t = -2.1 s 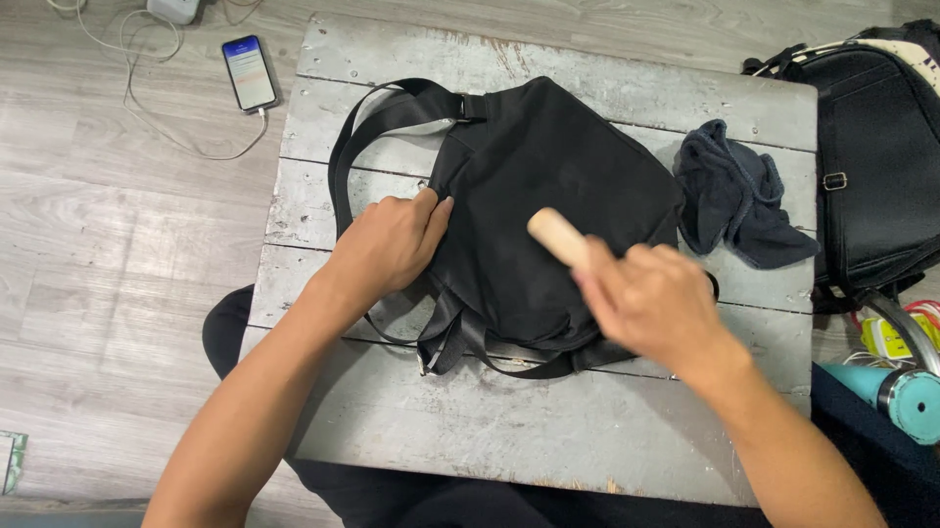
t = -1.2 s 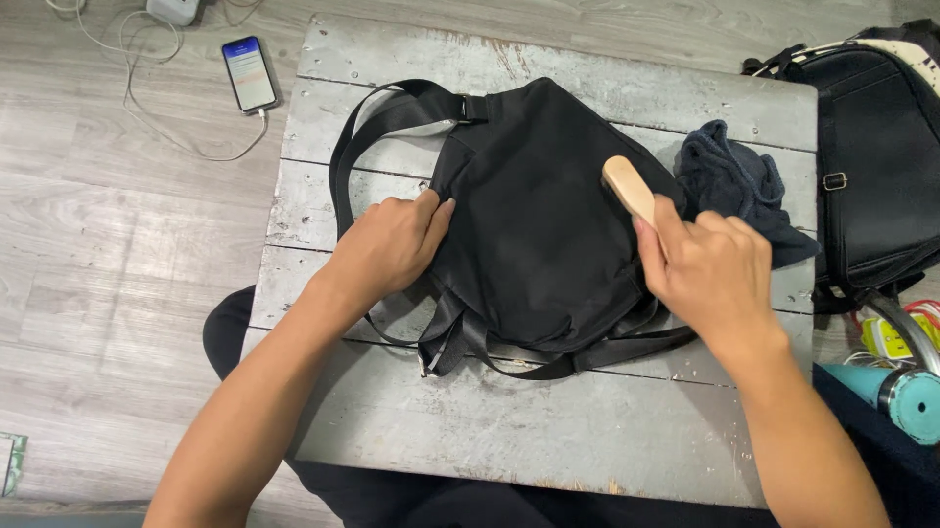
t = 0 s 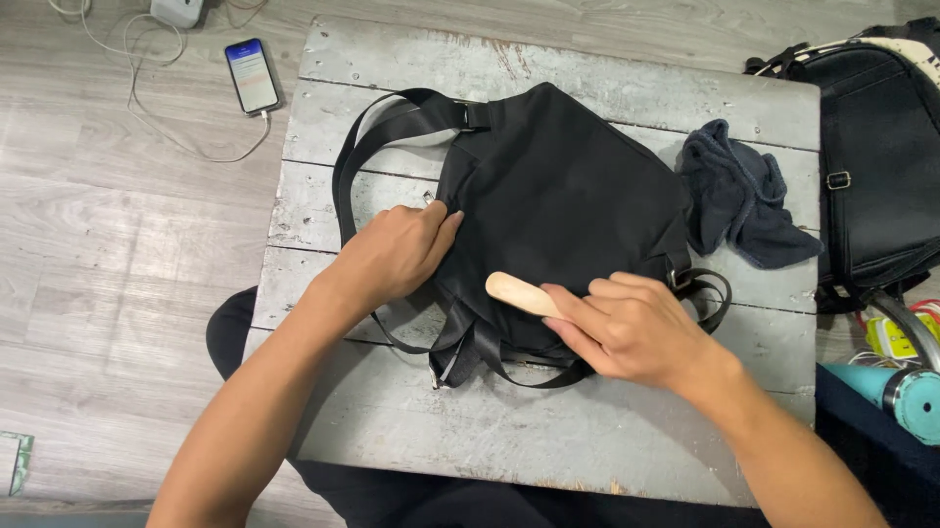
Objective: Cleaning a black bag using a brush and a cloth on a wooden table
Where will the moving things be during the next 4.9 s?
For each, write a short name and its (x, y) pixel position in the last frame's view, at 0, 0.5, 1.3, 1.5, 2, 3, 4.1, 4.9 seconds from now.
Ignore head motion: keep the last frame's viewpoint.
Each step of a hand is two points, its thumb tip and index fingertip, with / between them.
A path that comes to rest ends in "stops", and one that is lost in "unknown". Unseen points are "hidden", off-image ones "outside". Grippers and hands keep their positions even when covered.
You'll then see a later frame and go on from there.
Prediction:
wooden brush: (532, 299) (519, 284) (595, 156) (500, 250) (503, 232) (545, 265) (564, 298) (541, 310)
left hand: (456, 220)/(432, 242) (460, 227)/(438, 248) (457, 223)/(436, 251) (450, 219)/(438, 248) (449, 203)/(437, 252) (457, 219)/(439, 253) (447, 202)/(432, 238) (447, 202)/(430, 235)
right hand: (558, 319)/(551, 296) (545, 306)/(541, 284) (602, 187)/(612, 157) (518, 273)/(526, 252) (523, 255)/(522, 228) (567, 297)/(562, 265) (586, 326)/(590, 312) (565, 337)/(557, 303)

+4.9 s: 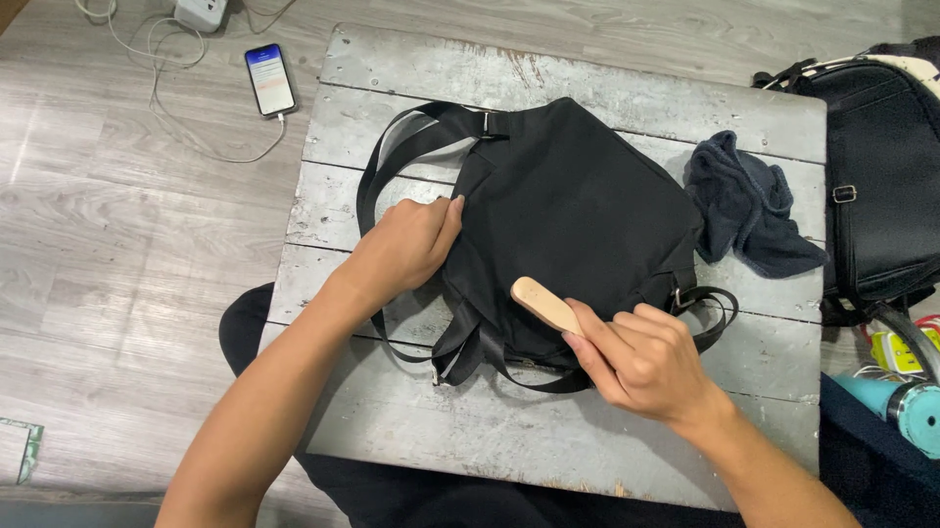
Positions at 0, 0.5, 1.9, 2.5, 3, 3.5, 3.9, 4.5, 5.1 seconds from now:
wooden brush: (552, 309) (547, 315) (595, 284) (557, 323) (566, 308) (580, 297) (567, 306) (574, 300) (556, 316)
left hand: (462, 203)/(444, 235) (460, 202)/(444, 237) (448, 192)/(432, 225) (447, 183)/(430, 203) (451, 199)/(424, 216) (446, 195)/(431, 203) (443, 195)/(434, 198) (454, 198)/(431, 203) (448, 200)/(429, 206)
right hand: (575, 337)/(568, 303) (569, 343)/(562, 313) (619, 310)/(615, 285) (585, 344)/(575, 315) (587, 333)/(581, 304) (601, 320)/(599, 295) (590, 333)/(582, 304) (595, 325)/(592, 300) (574, 338)/(576, 310)

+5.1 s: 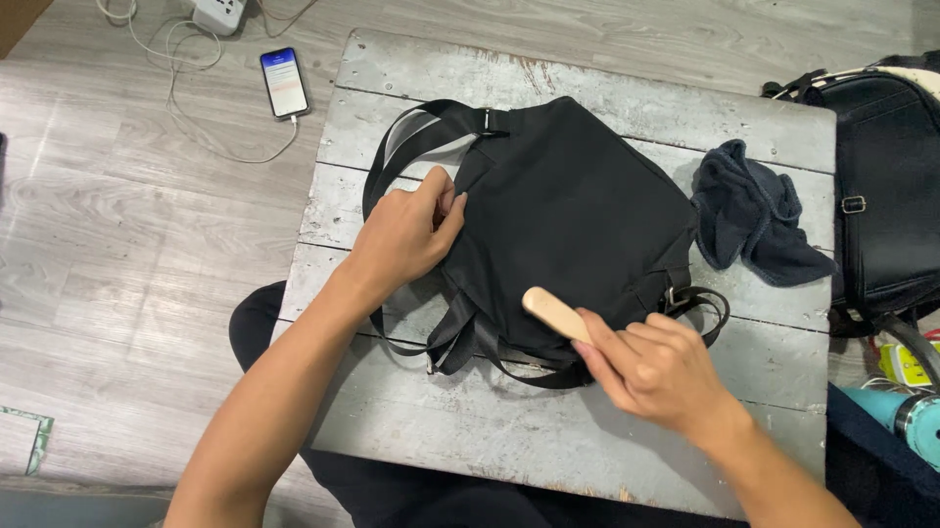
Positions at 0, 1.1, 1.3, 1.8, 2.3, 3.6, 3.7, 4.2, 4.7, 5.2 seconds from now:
wooden brush: (564, 320) (567, 310) (548, 330) (553, 315) (551, 313) (539, 331) (540, 329) (555, 326) (560, 328) (545, 337)
left hand: (460, 203)/(440, 209) (460, 203)/(446, 207) (459, 201)/(447, 208) (459, 203)/(442, 209) (458, 202)/(441, 208) (499, 339)/(462, 288) (495, 341)/(462, 289) (482, 339)/(466, 292) (485, 341)/(463, 290) (496, 345)/(457, 290)
right hand: (582, 341)/(584, 314) (589, 340)/(584, 309) (570, 354)/(561, 326) (570, 338)/(575, 308) (567, 339)/(572, 306) (559, 355)/(558, 319) (558, 354)/(559, 320) (574, 356)/(573, 324) (582, 353)/(578, 327) (565, 359)/(564, 322)

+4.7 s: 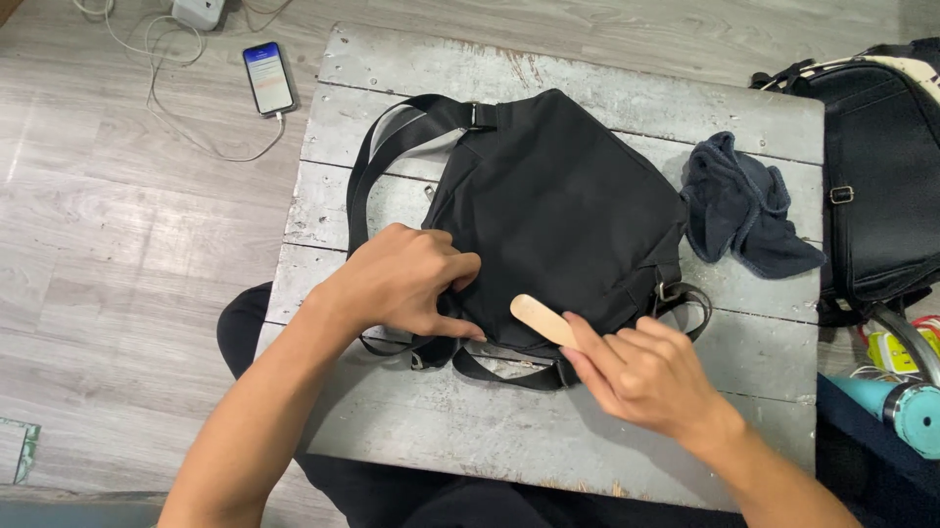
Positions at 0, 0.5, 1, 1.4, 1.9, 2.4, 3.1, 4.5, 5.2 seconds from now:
wooden brush: (551, 326) (536, 335) (532, 331) (588, 286) (667, 234) (661, 235) (589, 289) (507, 307) (604, 180)
left hand: (475, 340)/(452, 289) (486, 344)/(446, 289) (479, 344)/(456, 286) (485, 358)/(470, 286) (487, 346)/(450, 283) (475, 343)/(443, 281) (461, 343)/(435, 270) (466, 354)/(447, 277) (437, 201)/(414, 222)
right hand: (573, 350)/(569, 324) (556, 357)/(554, 320) (553, 359)/(550, 329) (606, 321)/(607, 288) (684, 251)/(690, 242) (678, 258)/(684, 248) (609, 312)/(609, 288) (531, 335)/(525, 305) (613, 209)/(630, 197)

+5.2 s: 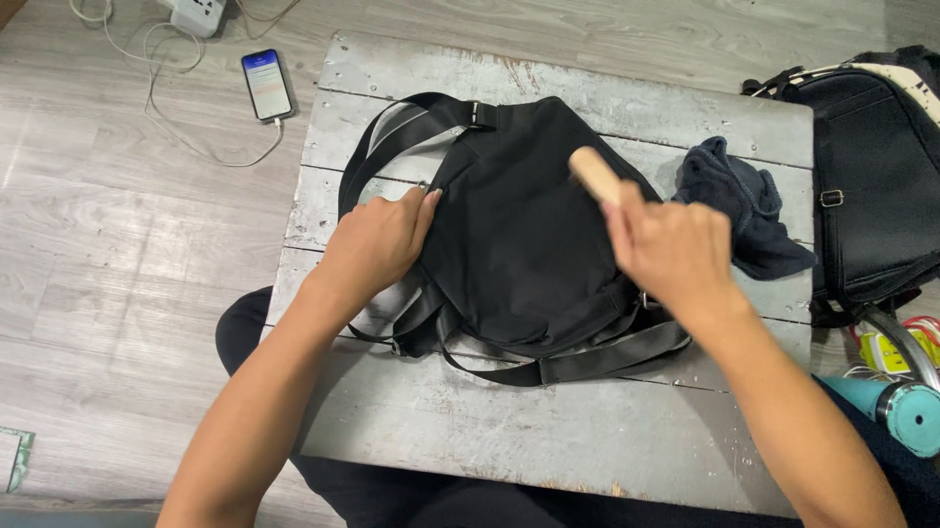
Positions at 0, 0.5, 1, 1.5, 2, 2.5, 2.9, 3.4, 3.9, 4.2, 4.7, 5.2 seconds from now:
wooden brush: (602, 182) (553, 161) (560, 121) (494, 190) (495, 238) (526, 264) (608, 244) (630, 244) (653, 193) (505, 298) (473, 271) (490, 268)
left hand: (438, 203)/(415, 224) (437, 210)/(420, 223) (432, 204)/(423, 228) (418, 188)/(418, 236) (436, 194)/(420, 233) (436, 198)/(424, 224) (417, 220)/(436, 194) (439, 201)/(423, 224) (439, 203)/(423, 223) (441, 201)/(425, 219) (437, 206)/(423, 214) (436, 211)/(426, 208)
right hand: (611, 211)/(628, 198) (570, 189)/(581, 161) (565, 153)/(586, 122) (514, 227)/(522, 196) (514, 272)/(516, 237) (544, 302)/(547, 266) (617, 268)/(636, 251) (642, 274)/(658, 256) (660, 222)/(680, 198) (533, 323)/(524, 292) (498, 298)/(496, 269) (508, 302)/(512, 273)

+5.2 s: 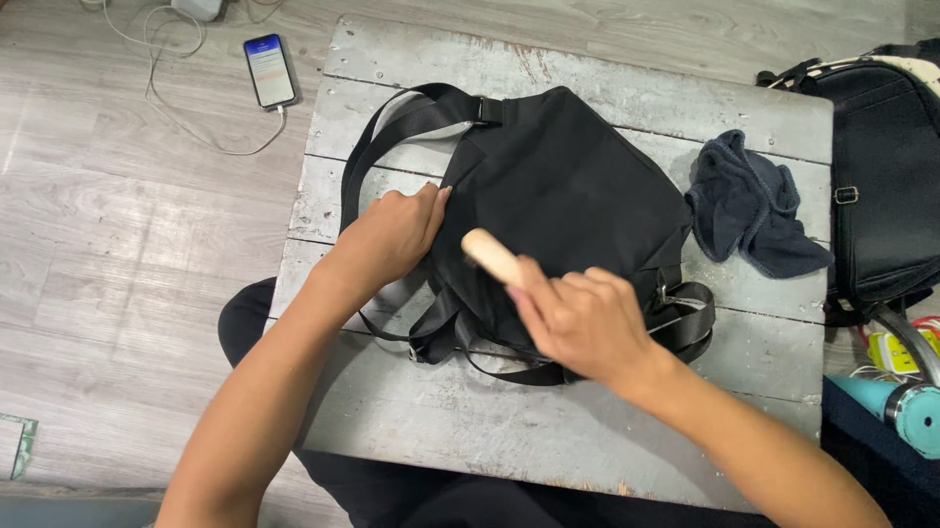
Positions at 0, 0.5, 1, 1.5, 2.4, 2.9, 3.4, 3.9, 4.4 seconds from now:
wooden brush: (501, 263) (562, 247) (618, 251) (641, 250) (725, 261) (725, 292) stops
dark blue cloth: (749, 204) (749, 204) (749, 204) (749, 204) (749, 204) (749, 204) (594, 175) (487, 314) (538, 208)
left hand: (444, 203)/(433, 200) (439, 210)/(433, 199) (441, 211)/(435, 201) (448, 206)/(422, 216) (447, 204)/(420, 217) (431, 208)/(402, 238) (450, 195)/(430, 219) stops
right hand: (518, 297)/(522, 267) (577, 283)/(587, 257) (625, 276)/(643, 249) (655, 270)/(663, 257) (733, 284)/(746, 267) (724, 221)/(771, 161) (579, 181)/(575, 135) (476, 323)/(454, 299) (539, 225)/(523, 190)

